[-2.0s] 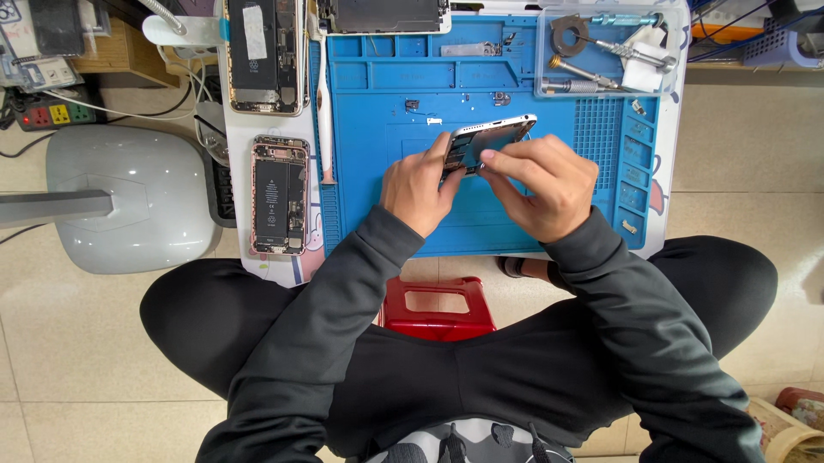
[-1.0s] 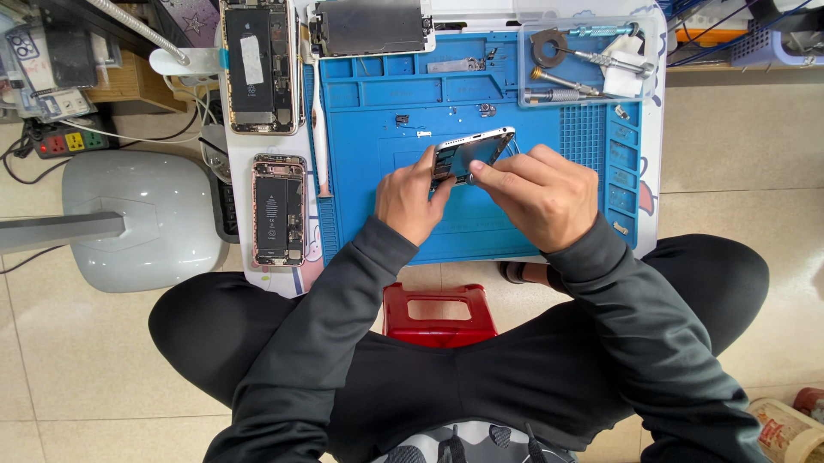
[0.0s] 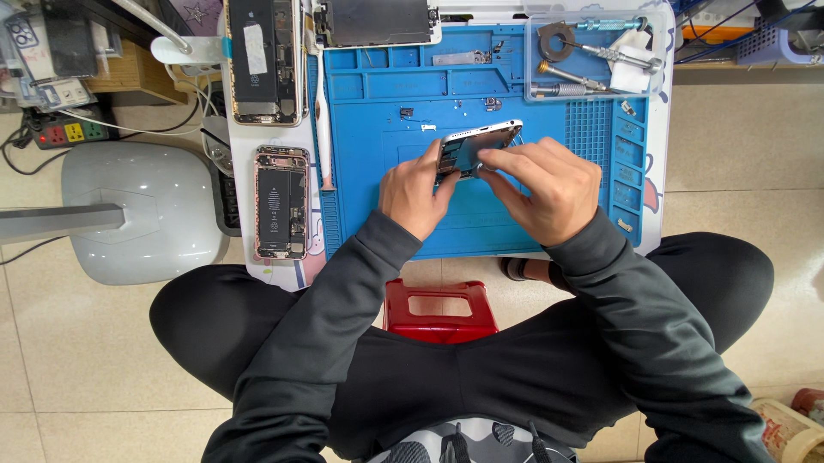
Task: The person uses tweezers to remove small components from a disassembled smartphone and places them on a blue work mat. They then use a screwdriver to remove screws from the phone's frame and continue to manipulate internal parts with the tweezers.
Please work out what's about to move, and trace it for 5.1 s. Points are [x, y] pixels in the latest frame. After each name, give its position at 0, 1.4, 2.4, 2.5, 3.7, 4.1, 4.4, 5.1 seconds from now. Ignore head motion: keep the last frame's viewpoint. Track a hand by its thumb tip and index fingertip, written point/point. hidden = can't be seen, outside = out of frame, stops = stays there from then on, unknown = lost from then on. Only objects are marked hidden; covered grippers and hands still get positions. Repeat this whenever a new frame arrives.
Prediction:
metal tweezers: [534, 148] [534, 148] [625, 172] [623, 199] [517, 179] [516, 177] stops
silver precision screwdriver: hidden [614, 59] [599, 70] stops
right hand: [492, 167]/[480, 154] [640, 59]/[651, 63] [564, 153]/[559, 144] [570, 150]/[556, 141] [481, 173]/[485, 176] [482, 169]/[484, 174] stops

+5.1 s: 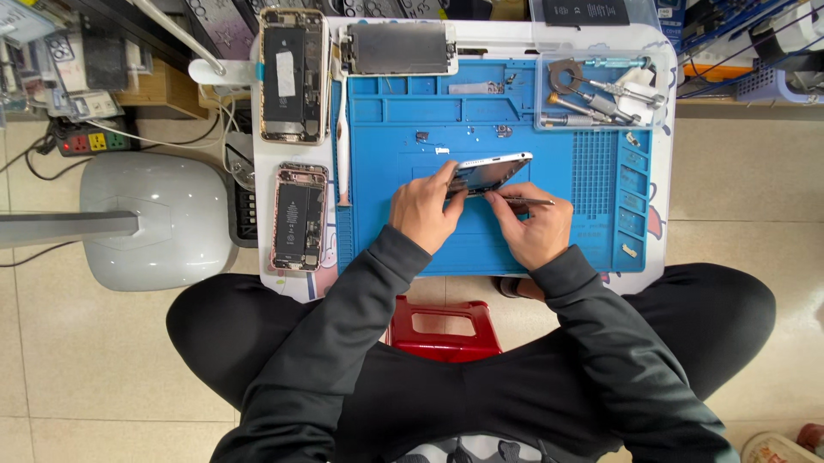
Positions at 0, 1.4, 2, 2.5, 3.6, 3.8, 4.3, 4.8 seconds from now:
right hand: [493, 191]/[494, 194] [493, 191]/[494, 196] [492, 191]/[494, 198] [492, 191]/[492, 196] [480, 195]/[482, 198] [482, 193]/[483, 196] [479, 193]/[480, 197] [481, 204]/[481, 208]

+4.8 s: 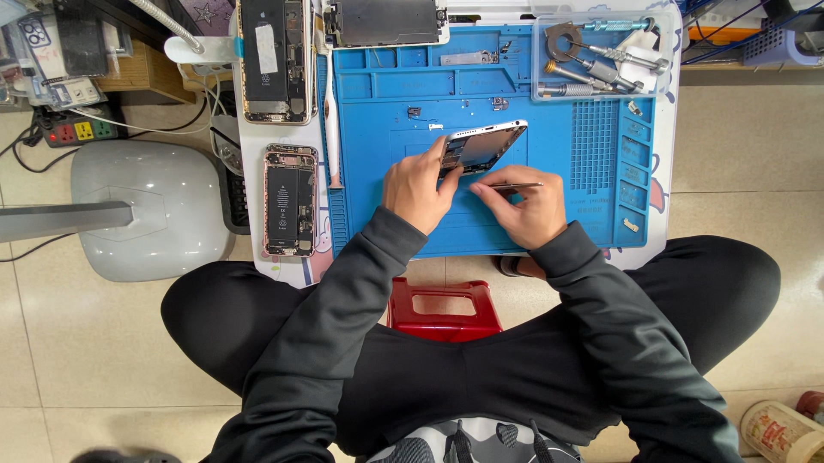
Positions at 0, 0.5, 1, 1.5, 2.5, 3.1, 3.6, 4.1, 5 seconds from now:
open silver smartphone housing: [484, 147] [470, 141] [469, 140] [470, 139] [470, 138] [471, 138] [472, 140] [482, 143] [533, 215]
metal tweezers: [507, 186] [555, 147] [560, 146] [559, 146] [560, 144] [560, 148] [560, 148] [561, 148] [487, 123]
left hand: [454, 169]/[452, 148] [446, 161]/[442, 147] [446, 162]/[441, 149] [446, 160]/[442, 151] [447, 160]/[441, 155] [448, 162]/[444, 155] [448, 162]/[444, 155] [452, 167]/[450, 155] [488, 214]/[488, 213]
right hand: [476, 180]/[477, 185] [524, 138]/[525, 145] [532, 137]/[532, 144] [528, 137]/[531, 144] [528, 135]/[530, 142] [528, 140]/[530, 146] [527, 139]/[530, 145] [528, 138]/[531, 145] [458, 114]/[459, 122]

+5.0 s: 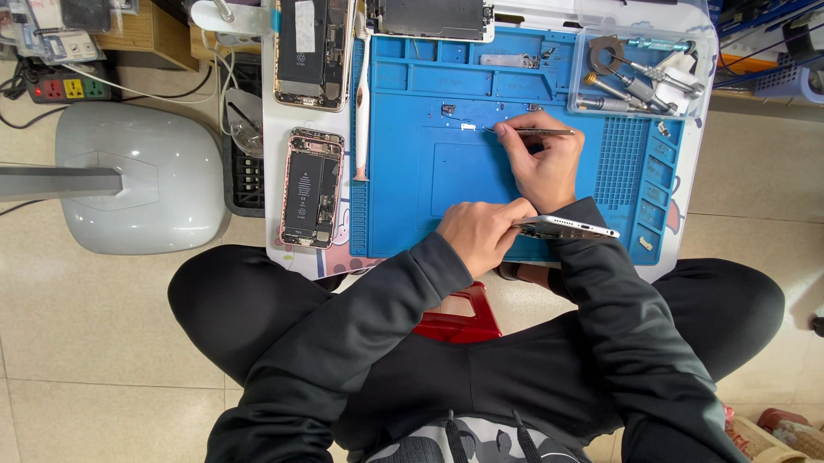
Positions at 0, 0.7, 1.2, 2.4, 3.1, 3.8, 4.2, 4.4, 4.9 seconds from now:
open silver smartphone housing: [566, 229] [489, 147] [564, 172] [497, 205] [491, 208] [478, 220] [489, 205] stops
metal tweezers: [530, 131] [594, 150] [660, 171] [568, 187] [576, 185] [616, 175] [647, 145] [624, 154] [550, 176]
left hand: [518, 223]/[521, 223] [519, 196]/[505, 178] [551, 236]/[517, 168] [493, 194]/[479, 146] [488, 218]/[524, 204] [489, 215]/[494, 194] [496, 196]/[493, 176] [469, 208]/[474, 177] [466, 193]/[463, 176]
right hand: [501, 118]/[501, 127] [595, 135]/[587, 126] [640, 142]/[641, 132] [540, 185]/[538, 170] [557, 173]/[555, 165] [590, 157]/[590, 152] [626, 149]/[605, 132] [615, 152]/[599, 143] [536, 172]/[538, 166]

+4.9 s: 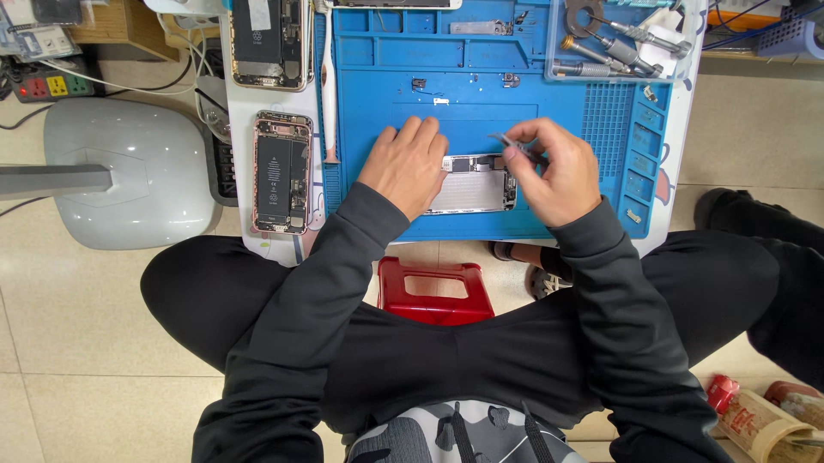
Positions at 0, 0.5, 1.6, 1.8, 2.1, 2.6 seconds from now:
metal tweezers: [523, 149] [489, 157] [489, 156] [486, 155] [480, 172] [480, 171]
right hand: [508, 145]/[509, 139] [481, 145]/[475, 146] [477, 147]/[471, 149] [476, 147]/[469, 149] [468, 160]/[465, 160] [467, 162]/[467, 164]

